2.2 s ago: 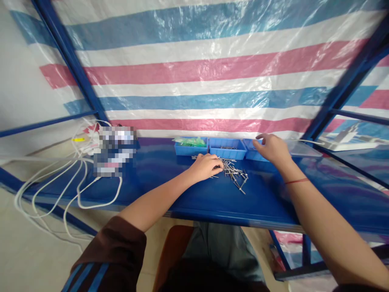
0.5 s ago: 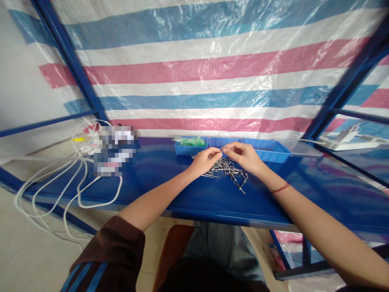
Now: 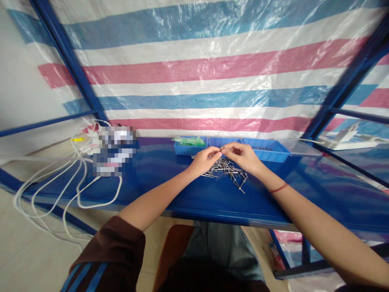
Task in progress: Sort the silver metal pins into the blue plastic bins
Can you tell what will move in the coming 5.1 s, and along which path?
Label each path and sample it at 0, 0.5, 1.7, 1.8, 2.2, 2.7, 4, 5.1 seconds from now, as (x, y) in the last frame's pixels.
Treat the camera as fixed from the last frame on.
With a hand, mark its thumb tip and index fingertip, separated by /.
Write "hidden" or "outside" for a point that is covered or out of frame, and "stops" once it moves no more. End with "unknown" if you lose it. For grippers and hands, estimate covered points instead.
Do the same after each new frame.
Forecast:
left hand: (221, 154)/(222, 153) (222, 155)/(224, 154) (223, 169)/(223, 167) (222, 168)/(222, 168) (223, 159)/(223, 159) (220, 152)/(221, 152) (220, 154)/(219, 152) (221, 161)/(222, 161)
right hand: (222, 151)/(221, 151) (222, 151)/(221, 151) (257, 131)/(256, 134) (246, 134)/(247, 139) (226, 159)/(220, 160) (219, 161)/(217, 162) (222, 152)/(222, 151) (235, 148)/(234, 151)

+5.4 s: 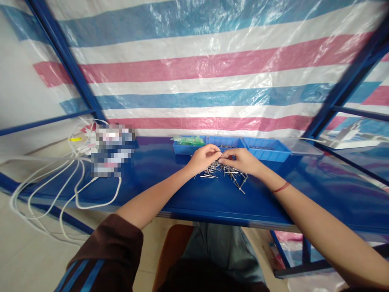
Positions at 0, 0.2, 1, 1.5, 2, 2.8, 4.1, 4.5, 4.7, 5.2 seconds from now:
silver metal pin: (220, 155) (220, 151) (221, 149) (221, 148) (240, 135) hidden hidden hidden hidden hidden
silver metal pin: hidden hidden hidden hidden hidden hidden (220, 149) (220, 147) (222, 146) (260, 136)
left hand: (221, 154)/(220, 153) (220, 151)/(218, 151) (221, 154)/(223, 153) (222, 154)/(224, 153) (222, 159)/(222, 150) (223, 165)/(222, 167) (219, 149)/(218, 149) (217, 149)/(217, 149) (219, 153)/(218, 149) (220, 168)/(219, 168)
right hand: (219, 161)/(221, 163) (220, 153)/(219, 155) (220, 150)/(222, 149) (221, 150)/(221, 150) (241, 135)/(239, 141) (232, 145)/(230, 148) (220, 154)/(217, 151) (223, 150)/(221, 151) (229, 144)/(229, 149) (256, 138)/(257, 139)

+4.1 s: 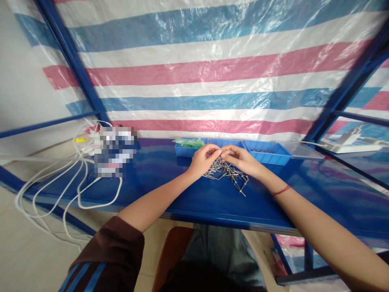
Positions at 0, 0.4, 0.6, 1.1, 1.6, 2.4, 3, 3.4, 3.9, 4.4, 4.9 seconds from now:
silver metal pin: (221, 152) (221, 150) (224, 149) (261, 140) hidden hidden hidden hidden hidden hidden hidden
silver metal pin: hidden hidden hidden hidden hidden (224, 157) (221, 150) (255, 140) hidden hidden hidden
left hand: (220, 152)/(220, 151) (219, 152)/(219, 152) (220, 156)/(220, 152) (221, 170)/(220, 171) (223, 161)/(222, 163) (223, 157)/(221, 155) (218, 150)/(219, 152) (225, 171)/(225, 163) (225, 174)/(223, 174) (222, 161)/(224, 161) (222, 157)/(222, 154)
right hand: (221, 156)/(218, 154) (224, 152)/(223, 154) (231, 147)/(230, 152) (257, 142)/(258, 142) (229, 163)/(224, 162) (221, 161)/(221, 163) (224, 152)/(221, 152) (259, 139)/(258, 141) (240, 145)/(238, 147) (224, 161)/(222, 163) (222, 160)/(223, 163)

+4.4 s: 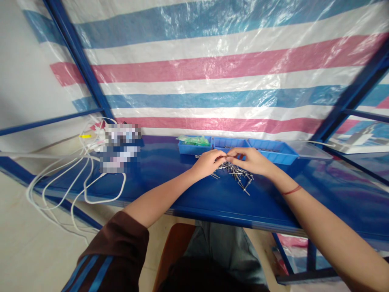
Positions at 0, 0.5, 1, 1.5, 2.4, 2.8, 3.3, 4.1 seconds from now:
left hand: (226, 159)/(228, 159) (226, 156)/(226, 152) (225, 152)/(224, 151) (225, 152)/(226, 151) (225, 168)/(224, 168) (221, 164)/(226, 163) (221, 156)/(227, 152) (225, 154)/(225, 155)
right hand: (228, 159)/(226, 161) (226, 158)/(227, 162) (226, 158)/(227, 164) (224, 159)/(225, 163) (258, 143)/(261, 143) (237, 151)/(237, 150) (226, 159)/(225, 162) (228, 150)/(228, 150)

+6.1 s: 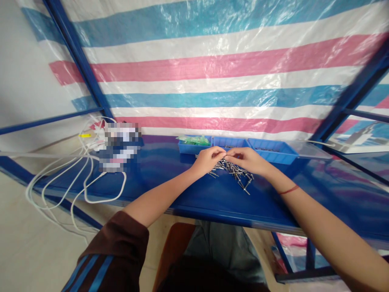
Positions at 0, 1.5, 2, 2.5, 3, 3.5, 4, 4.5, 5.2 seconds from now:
silver metal pin: hidden hidden hidden hidden (227, 158) (227, 151) (228, 149) (227, 148) hidden
left hand: (225, 154)/(225, 154) (225, 151)/(225, 147) (227, 169)/(227, 168) (226, 168)/(227, 170) (226, 159)/(227, 161) (228, 153)/(226, 154) (226, 151)/(226, 148) (225, 150)/(226, 149) (225, 168)/(224, 165)
right hand: (226, 158)/(226, 160) (227, 150)/(226, 152) (271, 140)/(272, 138) (236, 152)/(234, 154) (228, 161)/(225, 161) (227, 155)/(226, 156) (227, 152)/(227, 154) (228, 151)/(227, 150) (271, 140)/(272, 136)

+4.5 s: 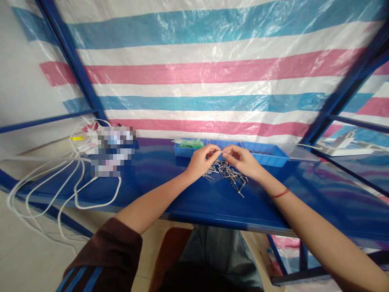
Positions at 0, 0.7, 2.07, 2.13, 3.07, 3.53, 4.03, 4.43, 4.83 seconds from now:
silver metal pin: hidden hidden (185, 191) (185, 191) (185, 191) (185, 191) (185, 191) (202, 170) (215, 155)
left hand: (220, 153)/(220, 152) (220, 171)/(219, 168) (220, 156)/(222, 157) (222, 157)/(223, 156) (219, 160)/(221, 153) (210, 142)/(212, 137) (209, 140)/(212, 138) (206, 139)/(210, 141) (216, 151)/(219, 153)
right hand: (222, 154)/(222, 154) (263, 143)/(264, 140) (222, 152)/(223, 154) (222, 152)/(223, 155) unknown

